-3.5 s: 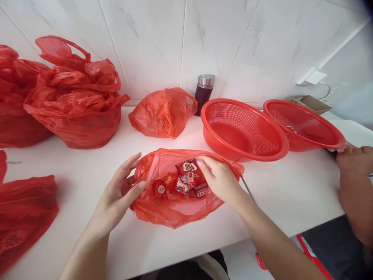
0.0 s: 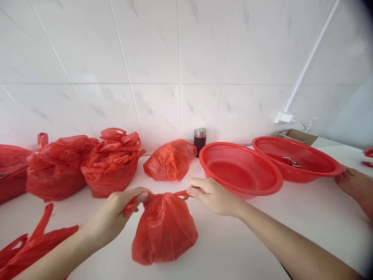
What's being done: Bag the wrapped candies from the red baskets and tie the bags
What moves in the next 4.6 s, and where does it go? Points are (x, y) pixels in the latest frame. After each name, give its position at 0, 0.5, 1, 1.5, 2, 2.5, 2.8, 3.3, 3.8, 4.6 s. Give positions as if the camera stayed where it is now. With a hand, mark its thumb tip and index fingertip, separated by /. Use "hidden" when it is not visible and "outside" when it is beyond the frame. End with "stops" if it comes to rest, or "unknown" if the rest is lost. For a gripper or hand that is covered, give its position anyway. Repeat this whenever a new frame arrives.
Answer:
red plastic bag of candies: (164, 228) (152, 232) (162, 222) (172, 212) (175, 205) (175, 210) (176, 212) (174, 219) (161, 207) (170, 204)
right hand: (189, 186)/(197, 197) (165, 200)/(164, 196) (184, 183)/(183, 193) (185, 186)/(183, 188) (188, 182)/(187, 186) (175, 193)/(181, 180) (182, 189)/(181, 188) (185, 199)/(181, 203) (179, 193)/(178, 193) (191, 179)/(191, 178)

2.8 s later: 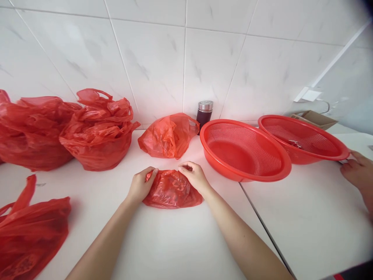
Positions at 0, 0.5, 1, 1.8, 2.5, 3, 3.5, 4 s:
red plastic bag of candies: (172, 190) (170, 196) (156, 186) (166, 183) (162, 190) (166, 194) (175, 194) (173, 194)
left hand: (157, 169)/(157, 176) (157, 170)/(157, 175) (133, 161)/(135, 170) (163, 173)/(163, 170) (164, 176)/(162, 173) (174, 182)/(169, 176) (176, 179)/(174, 183) (176, 175)/(173, 180)
right hand: (179, 168)/(179, 167) (183, 179)/(178, 182) (176, 174)/(175, 174) (191, 159)/(191, 158) (180, 174)/(177, 173) (177, 167)/(171, 168) (182, 164)/(175, 163) (181, 167)/(179, 166)

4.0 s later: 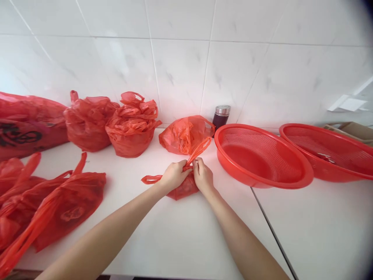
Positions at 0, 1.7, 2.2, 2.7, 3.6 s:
red plastic bag of candies: (184, 184) outside hidden outside outside
knotted red candy bag: (73, 202) (73, 202) (73, 202) (73, 202) (11, 184)
left hand: (188, 169)/(185, 173) outside/(11, 150) outside outside outside
right hand: (193, 163)/(191, 162) (168, 187)/(166, 186) outside (73, 267)/(63, 277) (82, 270)/(73, 277)

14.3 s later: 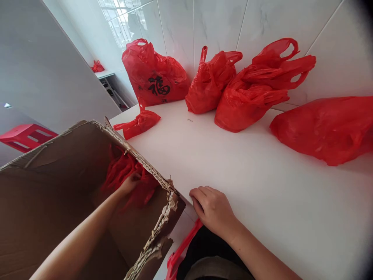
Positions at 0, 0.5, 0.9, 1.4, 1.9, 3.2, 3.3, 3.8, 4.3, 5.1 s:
knotted red candy bag: (142, 124) (142, 124) (133, 143) (115, 186) (151, 198) (149, 195) (149, 195) (149, 195) hidden hidden
loose red bag holding spare bags: (326, 130) (326, 130) (326, 130) (326, 130) (326, 130) (326, 130) (326, 130) (326, 130) (326, 130) (338, 146)
right hand: (196, 197)/(192, 201) (184, 214)/(168, 203) (188, 210)/(168, 201) (189, 211)/(169, 202) (189, 211)/(167, 202) (188, 211)/(168, 201) (188, 210)/(168, 201) (187, 209)/(168, 201) (268, 216)/(250, 200) outside

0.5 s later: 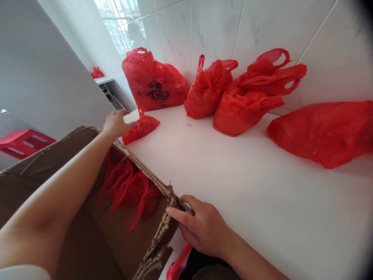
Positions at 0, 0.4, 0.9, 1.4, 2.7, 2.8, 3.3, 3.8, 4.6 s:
knotted red candy bag: (141, 128) (133, 148) (114, 193) (150, 205) (148, 202) (148, 202) (148, 202) hidden hidden
loose red bag holding spare bags: (323, 134) (323, 134) (323, 134) (323, 134) (323, 134) (323, 134) (323, 134) (323, 134) (334, 150)
right hand: (185, 221)/(168, 210) (188, 217)/(168, 208) (189, 218)/(169, 209) (189, 218)/(167, 209) (188, 218)/(168, 208) (188, 217)/(168, 208) (187, 216)/(167, 208) (268, 221)/(250, 206) outside

